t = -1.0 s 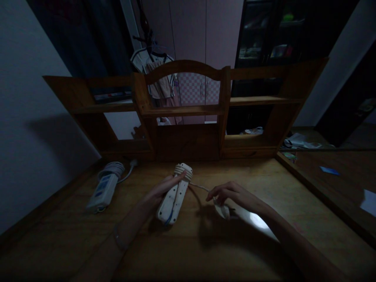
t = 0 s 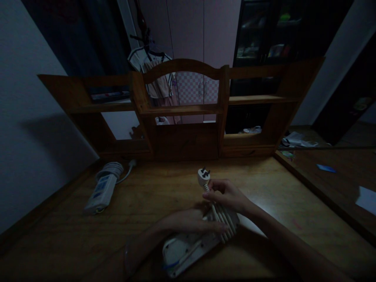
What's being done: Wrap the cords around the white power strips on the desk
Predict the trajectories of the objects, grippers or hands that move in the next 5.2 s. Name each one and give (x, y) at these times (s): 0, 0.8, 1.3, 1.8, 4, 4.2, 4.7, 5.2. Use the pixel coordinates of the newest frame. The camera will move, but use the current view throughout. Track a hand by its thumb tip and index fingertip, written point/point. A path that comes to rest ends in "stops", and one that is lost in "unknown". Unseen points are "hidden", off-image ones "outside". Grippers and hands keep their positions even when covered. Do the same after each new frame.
cream-white power strip with cord: (200, 241) (198, 202) (202, 202) (202, 202) (193, 204) stops
left hand: (220, 227)/(221, 212) (197, 177)/(207, 180) (192, 172)/(208, 177) (192, 173)/(202, 178) (189, 174)/(205, 194) (189, 174)/(206, 194) (189, 174)/(206, 199) (190, 175)/(206, 199)
right hand: (204, 196)/(210, 197) (207, 184)/(202, 174) (208, 188)/(211, 172) (209, 186)/(211, 174) (214, 184)/(214, 166) (211, 189)/(213, 168) (213, 188)/(212, 174) (213, 187)/(213, 172)

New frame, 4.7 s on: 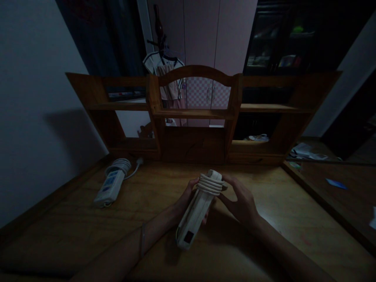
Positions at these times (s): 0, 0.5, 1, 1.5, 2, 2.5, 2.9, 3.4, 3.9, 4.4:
cream-white power strip with cord: (199, 208) (200, 208) (204, 207) (203, 206) (201, 193) (204, 192) (204, 192) (209, 198) stops
left hand: (197, 177)/(213, 203) (197, 177)/(213, 203) (198, 180)/(215, 205) (203, 183)/(211, 185) (212, 193)/(203, 176) (216, 198)/(205, 180) (217, 200)/(204, 179) (221, 213)/(210, 189) (217, 209)/(208, 191) (218, 208)/(208, 190)

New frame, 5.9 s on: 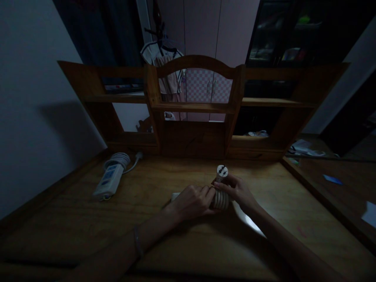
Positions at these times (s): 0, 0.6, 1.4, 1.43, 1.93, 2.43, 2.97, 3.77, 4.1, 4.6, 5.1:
cream-white power strip with cord: (209, 201) (210, 200) (206, 186) (205, 185) (214, 177) (249, 176) (256, 173) (247, 176) stops
left hand: (221, 214)/(212, 195) (221, 212)/(214, 191) (218, 199)/(210, 170) (217, 196)/(208, 167) (214, 160)/(216, 162) (252, 158)/(251, 165) (265, 155)/(258, 160) (256, 158)/(239, 155) (252, 159)/(238, 163) (244, 161)/(238, 163) (239, 163)/(235, 160)
right hand: (216, 184)/(216, 182) (217, 183)/(217, 183) (229, 171)/(219, 174) (230, 170)/(220, 173) (241, 157)/(230, 161) (276, 158)/(266, 160) (278, 158)/(260, 159) (260, 164)/(255, 157) (255, 165)/(253, 159) (258, 168)/(253, 163) (257, 165)/(257, 159)

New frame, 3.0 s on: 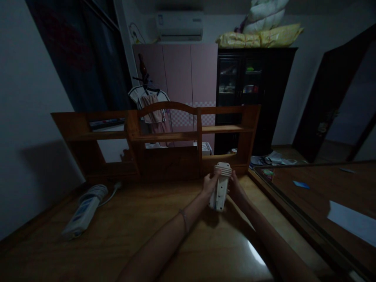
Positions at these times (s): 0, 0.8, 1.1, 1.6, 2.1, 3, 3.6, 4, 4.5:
cream-white power strip with cord: (221, 187) (215, 191) (215, 191) (220, 191) (219, 190) (218, 190) (211, 189) stops
white power strip with blue sockets: (84, 214) (84, 214) (84, 214) (84, 214) (84, 214) (86, 207) (103, 196) (161, 203) (164, 204)
left hand: (220, 171)/(220, 176) (218, 175)/(207, 173) (217, 175)/(210, 180) (214, 178)/(211, 180) (210, 181)/(207, 178) (103, 194)/(87, 195) (111, 196)/(97, 186) (156, 208)/(163, 190) (155, 211)/(163, 189)
right hand: (231, 172)/(221, 174) (219, 179)/(218, 173) (218, 180)/(219, 175) (224, 183)/(221, 178) (223, 180)/(224, 175) (225, 178)/(224, 172) (177, 202)/(172, 193) (183, 180)/(171, 191) (178, 192)/(174, 187)

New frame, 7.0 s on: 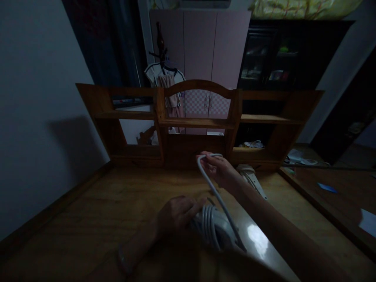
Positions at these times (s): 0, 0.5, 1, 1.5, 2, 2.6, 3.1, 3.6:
white power strip with blue sockets: (204, 223) (157, 176) (181, 189) (190, 200) (177, 180) (180, 180) (163, 174) (174, 181)
left hand: (198, 229)/(204, 203) (169, 173)/(163, 167) (188, 200)/(174, 168) (191, 211)/(188, 181) (186, 188)/(173, 165) (185, 189)/(173, 165) (174, 179)/(146, 164) (183, 193)/(162, 168)
right hand: (206, 158)/(203, 154) (206, 130)/(205, 139) (194, 153)/(188, 150) (190, 154)/(183, 162) (208, 141)/(204, 144) (208, 148)/(206, 156) (210, 168)/(207, 173) (221, 174)/(228, 156)

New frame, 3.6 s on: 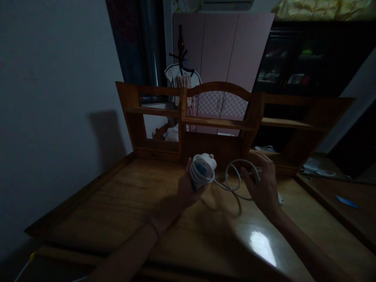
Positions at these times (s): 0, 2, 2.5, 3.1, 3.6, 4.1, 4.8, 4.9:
white power strip with blue sockets: (200, 173) (186, 171) (206, 176) (206, 176) (209, 177) (214, 182) (216, 257) outside
left hand: (206, 185)/(188, 160) (192, 168)/(174, 157) (210, 189)/(198, 164) (211, 191)/(199, 163) (213, 191)/(202, 162) (217, 195)/(209, 165) (212, 229)/(234, 231) (223, 253)/(244, 259)

